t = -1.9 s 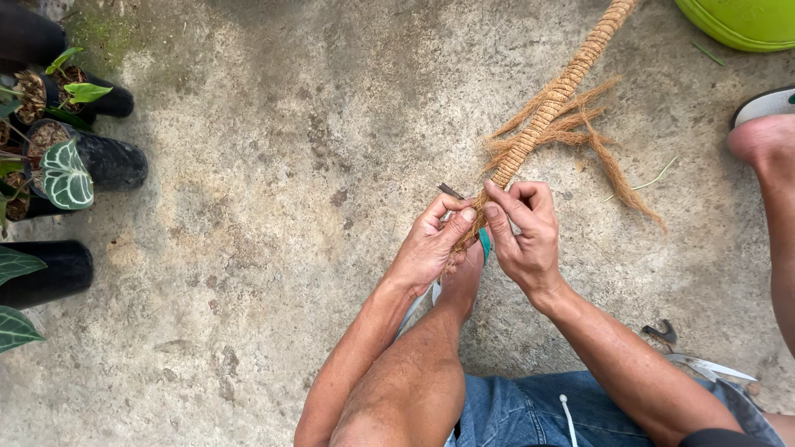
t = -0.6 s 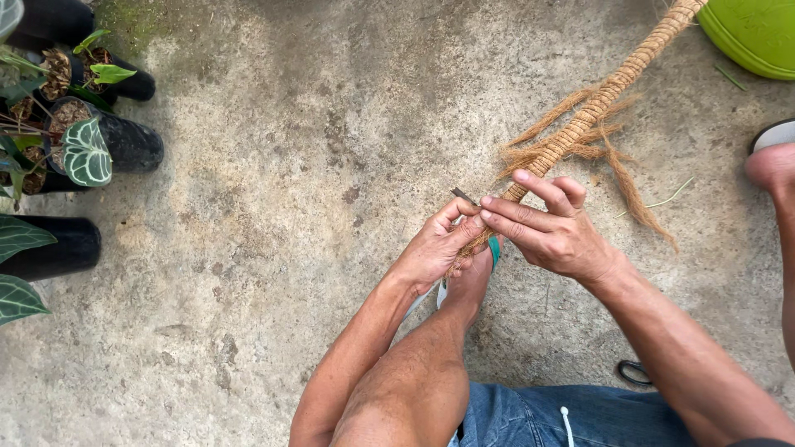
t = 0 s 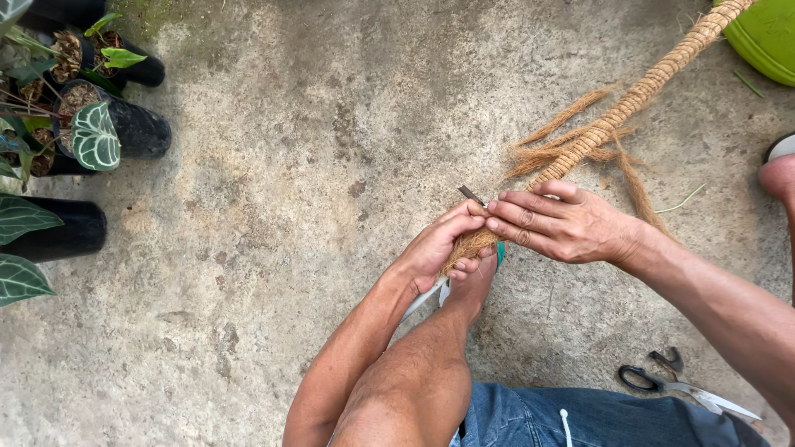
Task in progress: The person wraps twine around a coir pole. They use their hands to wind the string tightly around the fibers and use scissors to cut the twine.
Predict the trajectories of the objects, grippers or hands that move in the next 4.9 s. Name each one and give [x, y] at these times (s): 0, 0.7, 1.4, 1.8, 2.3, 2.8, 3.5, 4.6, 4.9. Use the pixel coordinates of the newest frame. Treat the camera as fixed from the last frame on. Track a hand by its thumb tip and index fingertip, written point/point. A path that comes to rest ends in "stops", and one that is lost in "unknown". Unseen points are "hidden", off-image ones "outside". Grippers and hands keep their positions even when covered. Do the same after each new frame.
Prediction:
coir-wrapped pole: [528, 194] [539, 186] [520, 177] [526, 172] [508, 164] [499, 161] [487, 178] [440, 147] [483, 168]
small bamboo twine spool: [473, 197] [473, 197] hidden hidden hidden hidden hidden [639, 186] [663, 206]
left hand: [478, 216]/[485, 225] [464, 227]/[482, 214] [489, 226]/[481, 196] [484, 225]/[477, 194] [480, 200]/[463, 182] [481, 203]/[475, 204] [476, 205]/[462, 208] [421, 178]/[406, 177] [455, 201]/[436, 196]
right hand: [524, 237]/[488, 218] [519, 233]/[480, 213] [500, 227]/[469, 204] [496, 230]/[464, 203] [491, 233]/[459, 176] [499, 222]/[469, 149] [486, 208]/[492, 191] [646, 174]/[661, 171] [594, 209]/[591, 190]

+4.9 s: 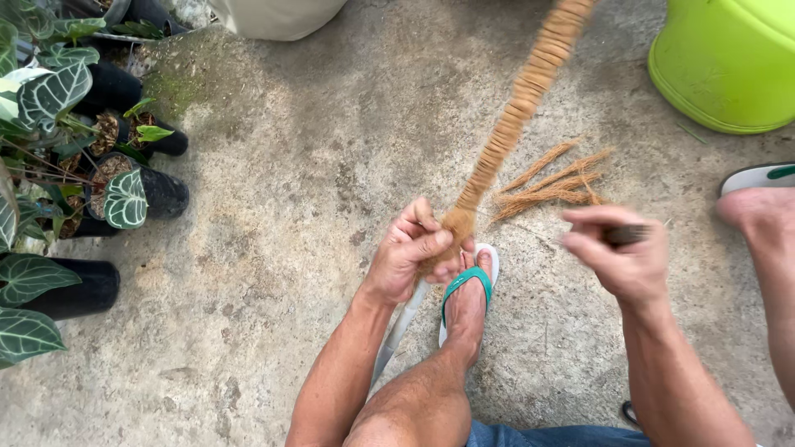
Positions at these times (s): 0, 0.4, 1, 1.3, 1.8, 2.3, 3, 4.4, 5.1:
coir-wrapped pole: [467, 204] [561, 296] [539, 262] [507, 228] [513, 216] [522, 236] [553, 288] [500, 283] [567, 214]
small bamboo twine spool: [621, 235] [552, 224] [560, 234] [572, 249] [579, 292] [566, 308] [580, 261] hidden [583, 229]
left hand: [444, 232]/[428, 229] [526, 312]/[507, 302] [507, 291]/[488, 290] [484, 261]/[464, 259] [492, 249]/[476, 247] [503, 259]/[491, 253] [510, 298]/[514, 294] [470, 296]/[453, 284] [532, 248]/[531, 249]
right hand: [564, 239]/[559, 222] [511, 240]/[518, 239] [521, 239]/[538, 257] [528, 249]/[563, 273] [544, 264]/[565, 286] [543, 275]/[574, 291] [554, 288]/[590, 265] [507, 280]/[519, 294] [546, 217]/[535, 239]

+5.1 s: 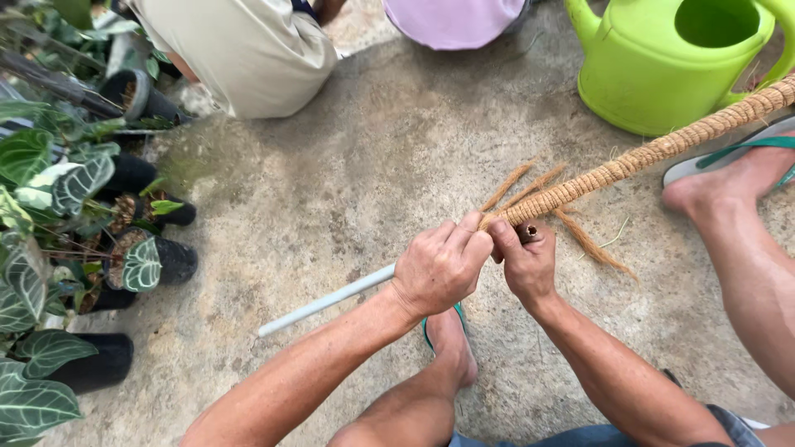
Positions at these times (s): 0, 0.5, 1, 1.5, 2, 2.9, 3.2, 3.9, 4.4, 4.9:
coir-wrapped pole: [507, 219] [512, 235] [518, 251] [516, 250] [504, 221] [521, 227] stops
small bamboo twine spool: [529, 232] [535, 244] [540, 262] [552, 258] [546, 245] [555, 246] [553, 247] [548, 250] stops
left hand: [479, 248]/[475, 247] [485, 225]/[484, 243] [491, 242]/[512, 257] [488, 245]/[486, 263] [474, 239]/[477, 232] [512, 252]/[503, 228] [514, 251]/[501, 237] [513, 250]/[505, 238] [504, 250]/[497, 242] [507, 246]/[503, 229]
right hand: [496, 226]/[492, 248] [505, 241]/[506, 253] [508, 262]/[505, 256] [510, 277]/[502, 256] [520, 253]/[513, 236] [528, 232]/[513, 230] [525, 232]/[512, 227] [519, 234]/[509, 225] [516, 235]/[508, 226] [520, 234]/[510, 235]

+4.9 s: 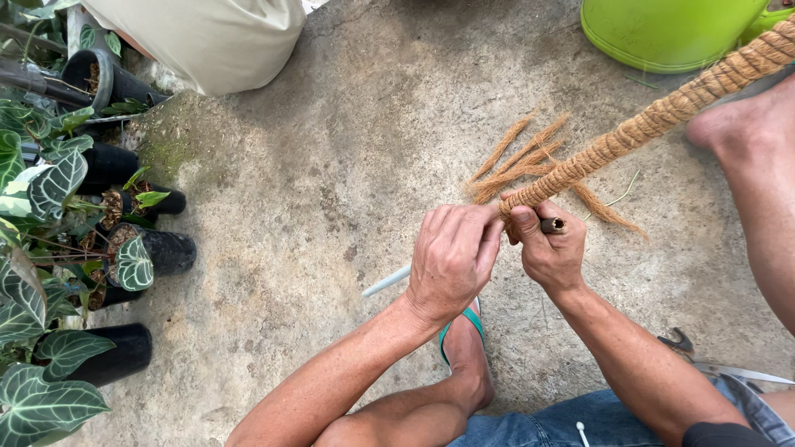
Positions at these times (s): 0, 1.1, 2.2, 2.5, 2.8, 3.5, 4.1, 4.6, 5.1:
coir-wrapped pole: [514, 202] [516, 203] [510, 211] [511, 214] [486, 188] [489, 195] [493, 228] [491, 255] [489, 233]
small bamboo twine spool: [550, 226] [559, 224] [565, 228] [585, 217] [565, 251] [534, 231] [532, 257] [524, 267] [535, 297]
left hand: [500, 228]/[494, 210] [503, 220]/[500, 210] [491, 222]/[490, 221] [489, 223]/[489, 226] [467, 198]/[466, 206] [470, 204]/[465, 209] [486, 230]/[477, 232] [488, 253]/[478, 253] [479, 231]/[468, 243]
right hand: [517, 209]/[507, 208] [525, 206]/[511, 197] [530, 226]/[529, 208] [535, 221]/[545, 209] [517, 246]/[532, 251] [497, 224]/[497, 208] [520, 259]/[517, 250] [522, 283]/[502, 271] [521, 305]/[526, 293]

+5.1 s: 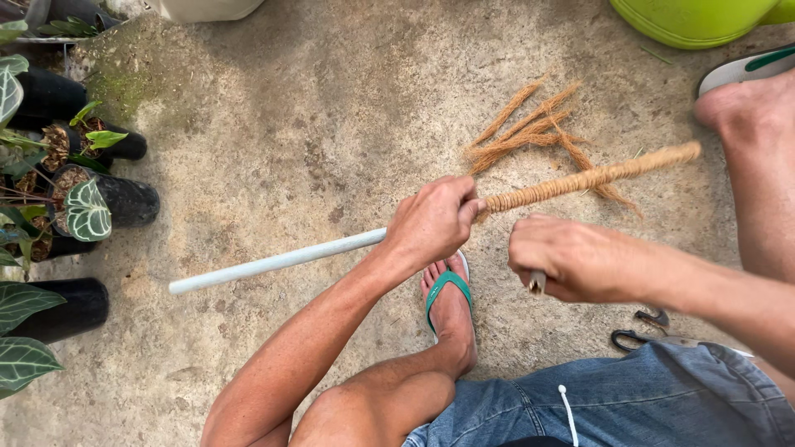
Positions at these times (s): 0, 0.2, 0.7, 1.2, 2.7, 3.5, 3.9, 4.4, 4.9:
coir-wrapped pole: [492, 205] [492, 179] [492, 167] [510, 228] [496, 183] [521, 187] [508, 184] [516, 183] [515, 183]
small bamboo twine spool: [539, 273] [553, 286] [547, 295] [577, 226] [540, 266] [558, 224] [554, 236] [573, 210] [567, 233]
left hand: [482, 202]/[469, 214] [473, 186]/[463, 197] [471, 175]/[463, 181] [508, 231]/[496, 227] [478, 186]/[476, 194] [508, 191]/[501, 192] [499, 205]/[493, 191] [508, 209]/[503, 191] [515, 209]/[501, 198]
right hand: [523, 281]/[531, 269] [520, 259]/[546, 265] [517, 253]/[535, 275] [542, 253]/[551, 241] [506, 224]/[529, 250] [517, 212]/[510, 204] [513, 204]/[511, 183] [523, 202]/[518, 187] [514, 210]/[520, 191]

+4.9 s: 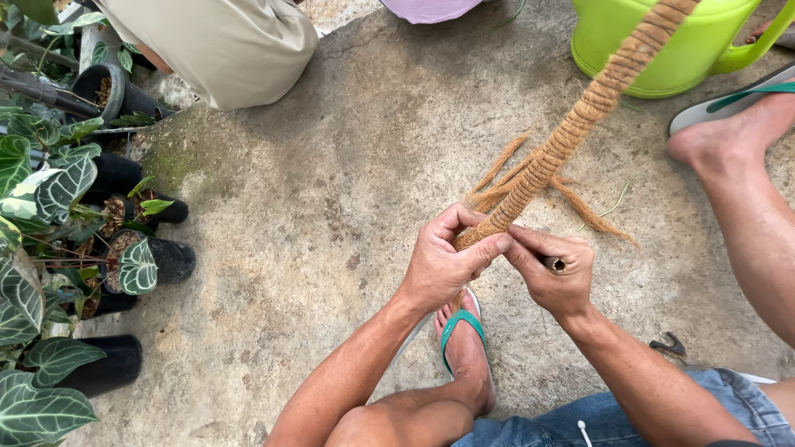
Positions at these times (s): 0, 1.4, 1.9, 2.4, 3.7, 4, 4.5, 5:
coir-wrapped pole: [502, 220] [501, 244] [506, 267] [497, 286] [498, 231] [489, 237] [484, 248] [484, 253]
small bamboo twine spool: [554, 263] [528, 280] [525, 274] [517, 269] [553, 232] [531, 247] [539, 245] [535, 254]
left hand: [501, 241]/[490, 233] [499, 258]/[489, 246] [501, 277]/[492, 268] [483, 290]/[483, 282] [509, 237]/[493, 214] [492, 248]/[482, 229] [478, 250]/[483, 242] [486, 256]/[481, 253]
right hand: [505, 244]/[509, 227] [531, 272]/[526, 263] [528, 275]/[528, 261] [507, 288]/[504, 275] [518, 229]/[530, 228] [509, 251]/[519, 250] [513, 256]/[525, 250] [504, 259]/[523, 261]

